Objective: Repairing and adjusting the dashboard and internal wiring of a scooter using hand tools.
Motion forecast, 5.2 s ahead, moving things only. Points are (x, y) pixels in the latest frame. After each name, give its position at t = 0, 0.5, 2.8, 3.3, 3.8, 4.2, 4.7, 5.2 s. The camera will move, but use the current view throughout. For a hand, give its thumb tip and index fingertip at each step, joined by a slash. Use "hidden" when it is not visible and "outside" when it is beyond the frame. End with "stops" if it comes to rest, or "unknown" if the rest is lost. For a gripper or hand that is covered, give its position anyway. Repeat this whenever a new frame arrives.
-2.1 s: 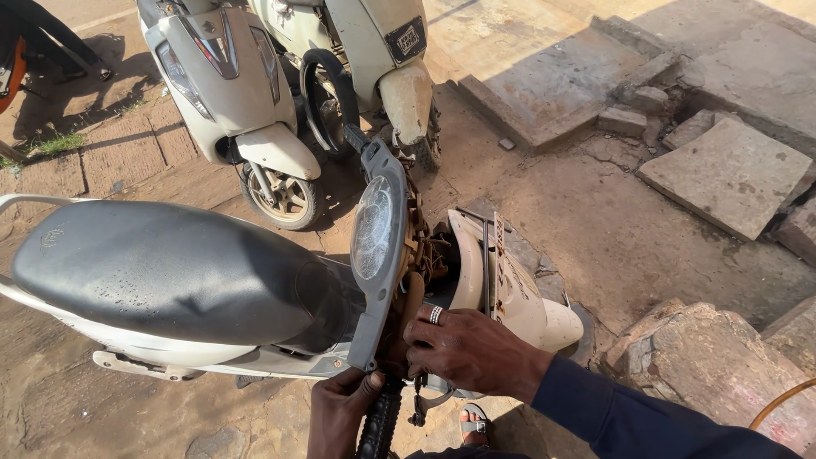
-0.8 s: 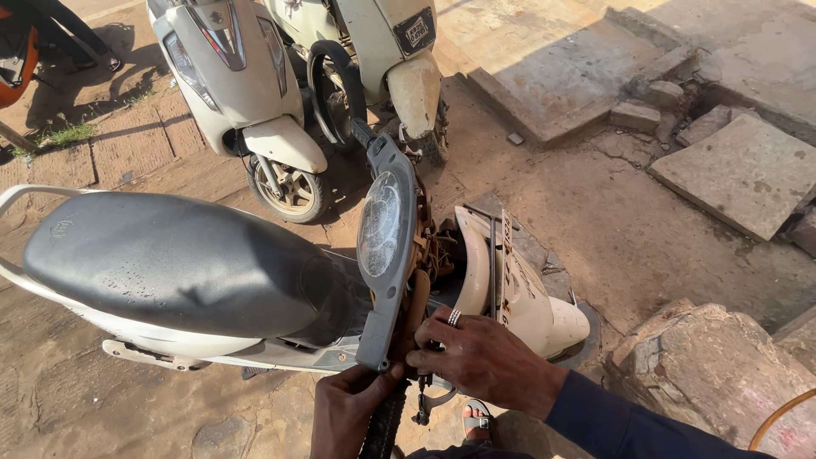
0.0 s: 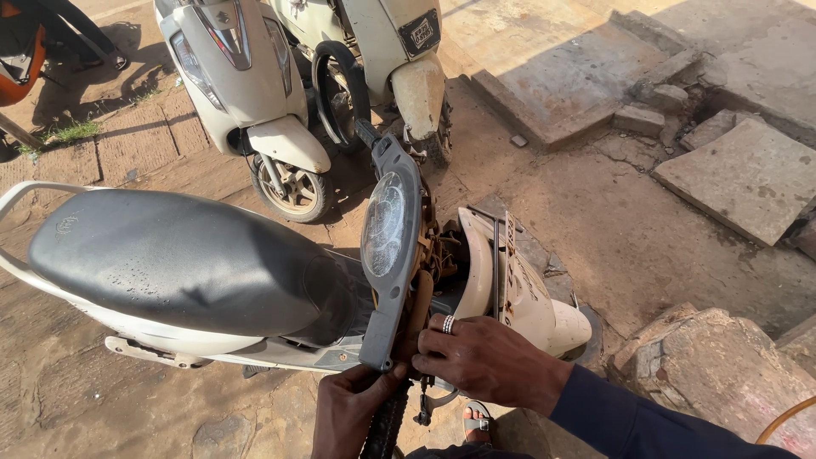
metal T-handle socket wrench: (497, 263) (497, 263) (497, 263) (497, 263) (497, 263) (481, 287) (486, 269) (544, 373)
black brake lever assembly: (426, 400) (423, 403) hidden hidden (414, 417) stops

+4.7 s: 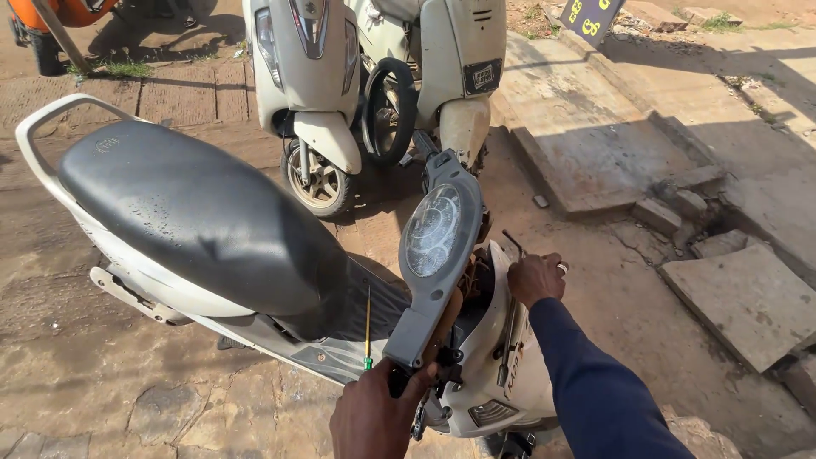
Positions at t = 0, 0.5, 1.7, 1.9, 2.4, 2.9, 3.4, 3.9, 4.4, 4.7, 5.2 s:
metal T-handle socket wrench: (515, 300) (624, 371) (577, 374) (556, 363) (541, 380) (565, 372) (563, 365) (550, 361) (551, 361) (549, 369) (582, 381)
left hand: (436, 366)/(406, 377) (435, 367)/(415, 381) (441, 383)/(423, 391) (440, 383)/(423, 390) (437, 383)/(419, 387) (437, 383)/(417, 383) (436, 385)/(418, 385) (436, 386)/(420, 388) (439, 387)/(421, 386) outside/(473, 370) outside/(633, 436)
right hand: (516, 269)/(528, 271) (642, 367)/(646, 358) (529, 371)/(546, 345) (551, 370)/(554, 348) (521, 397)/(531, 377) (523, 395)/(541, 357) (547, 391)/(558, 366) (526, 385)/(540, 365) (543, 382)/(549, 370) (526, 412)/(537, 382) (545, 392)/(549, 355)

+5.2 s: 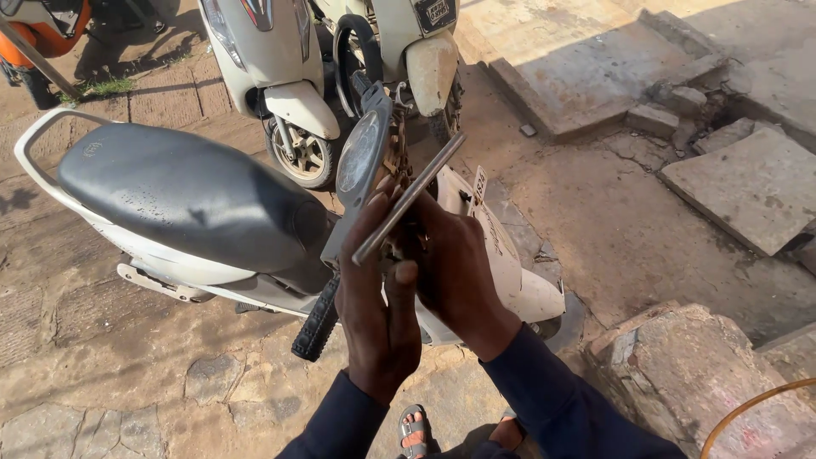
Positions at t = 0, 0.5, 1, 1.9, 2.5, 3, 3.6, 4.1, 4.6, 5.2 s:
metal T-handle socket wrench: (408, 204) (422, 206) (403, 211) (404, 213) (419, 197) (386, 209) (365, 239) (355, 234) (366, 230) (394, 230)
left hand: (378, 257)/(383, 201) (404, 194)/(414, 155) (389, 217)/(345, 150) (405, 310)/(377, 299) (387, 145)/(444, 185) (291, 116)/(387, 136) (328, 287)/(340, 289) (331, 281)/(335, 270) (326, 284)/(332, 257) (333, 284)/(334, 257)
right hand: (393, 224)/(393, 196) (396, 250)/(387, 222) (390, 247)/(379, 213) (382, 238)/(372, 230) (414, 230)/(421, 205) (433, 219)/(365, 203) (387, 249)/(372, 224) (360, 226)/(383, 210) (358, 189)/(395, 233) (401, 167)/(424, 193)

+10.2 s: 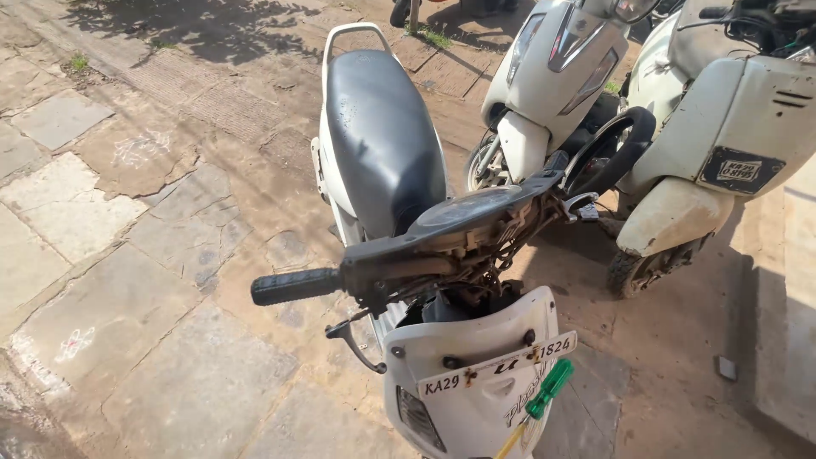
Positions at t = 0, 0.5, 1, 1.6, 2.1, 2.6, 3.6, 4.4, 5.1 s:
yellow-shaft screwdriver with green handle: hidden hidden hidden (353, 356) (382, 345) (378, 348) (379, 340) stops
blue-handled pliers: hidden hidden (369, 441) (332, 416) (323, 423) (315, 416) (310, 404) (317, 406) (320, 405)
black brake lever assembly: (349, 337) (349, 337) (349, 337) (356, 358) (362, 376) (358, 375) (353, 365) stops

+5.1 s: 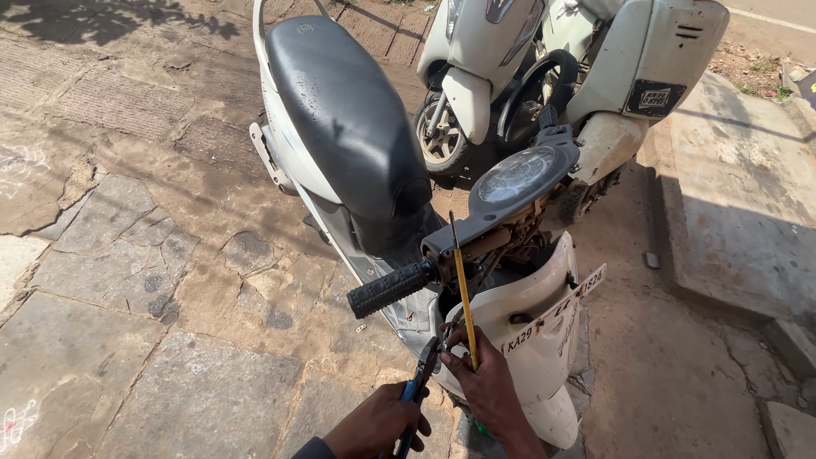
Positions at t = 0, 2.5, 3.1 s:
yellow-shaft screwdriver with green handle: (468, 312) (440, 281) (451, 277)
blue-handled pliers: (417, 382) (358, 348) (385, 347)
black brake lever assembly: (450, 338) (431, 308) (429, 301)
left hand: (417, 409)/(421, 401) (361, 368)/(361, 356) (388, 373)/(385, 372)
right hand: (440, 355)/(449, 348) (413, 320)/(445, 300) (415, 317)/(437, 307)

